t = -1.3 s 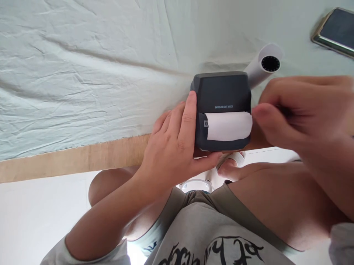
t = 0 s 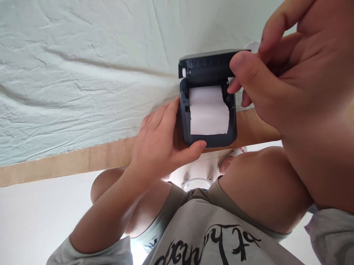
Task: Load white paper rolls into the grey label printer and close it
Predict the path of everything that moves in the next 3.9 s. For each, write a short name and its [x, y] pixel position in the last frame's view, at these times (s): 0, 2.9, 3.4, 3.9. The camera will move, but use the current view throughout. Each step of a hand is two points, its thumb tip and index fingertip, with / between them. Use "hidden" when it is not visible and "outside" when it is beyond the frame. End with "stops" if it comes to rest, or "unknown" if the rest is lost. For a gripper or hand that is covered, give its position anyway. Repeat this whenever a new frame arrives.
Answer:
white paper roll with wide black core: hidden [251, 63] [250, 68] [249, 74]
left hand: [199, 140]/[183, 99] [199, 153]/[192, 96] [201, 154]/[190, 98] [200, 153]/[189, 99]
right hand: [234, 52]/[251, 70] [233, 72]/[239, 50] unknown

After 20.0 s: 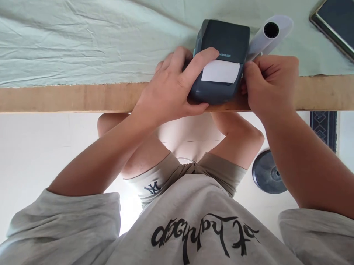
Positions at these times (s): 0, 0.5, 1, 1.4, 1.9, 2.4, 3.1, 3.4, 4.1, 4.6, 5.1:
white paper roll with narrow core: [221, 72] [221, 72] [221, 72] [221, 72] [221, 72] [221, 72] [221, 72] [221, 72] [269, 43] [301, 24] [306, 22]
left hand: [197, 106]/[212, 52] [198, 105]/[212, 48] [199, 104]/[214, 51] [199, 103]/[213, 55] [203, 106]/[208, 42] [199, 106]/[198, 56] [204, 90]/[199, 53] [206, 90]/[202, 53] [203, 90]/[197, 51] stops

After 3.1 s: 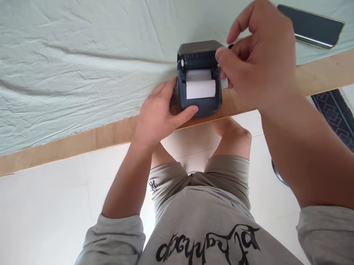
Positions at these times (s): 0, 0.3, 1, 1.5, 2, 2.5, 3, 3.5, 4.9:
white paper roll with wide black core: [231, 58] [231, 58] [231, 58] [231, 58] [233, 59] [238, 66] [236, 66] [232, 64] [231, 65]
white paper roll with narrow core: [200, 83] [200, 83] [235, 56] [259, 37] [262, 35] [265, 33] [269, 31] stops
right hand: [220, 57]/[225, 47] [211, 59]/[204, 49] unknown

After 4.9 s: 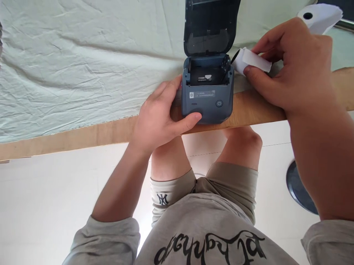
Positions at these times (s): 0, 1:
white paper roll with wide black core: [252, 63] [257, 56]
right hand: [242, 74]/[248, 51] [254, 59]/[261, 49]

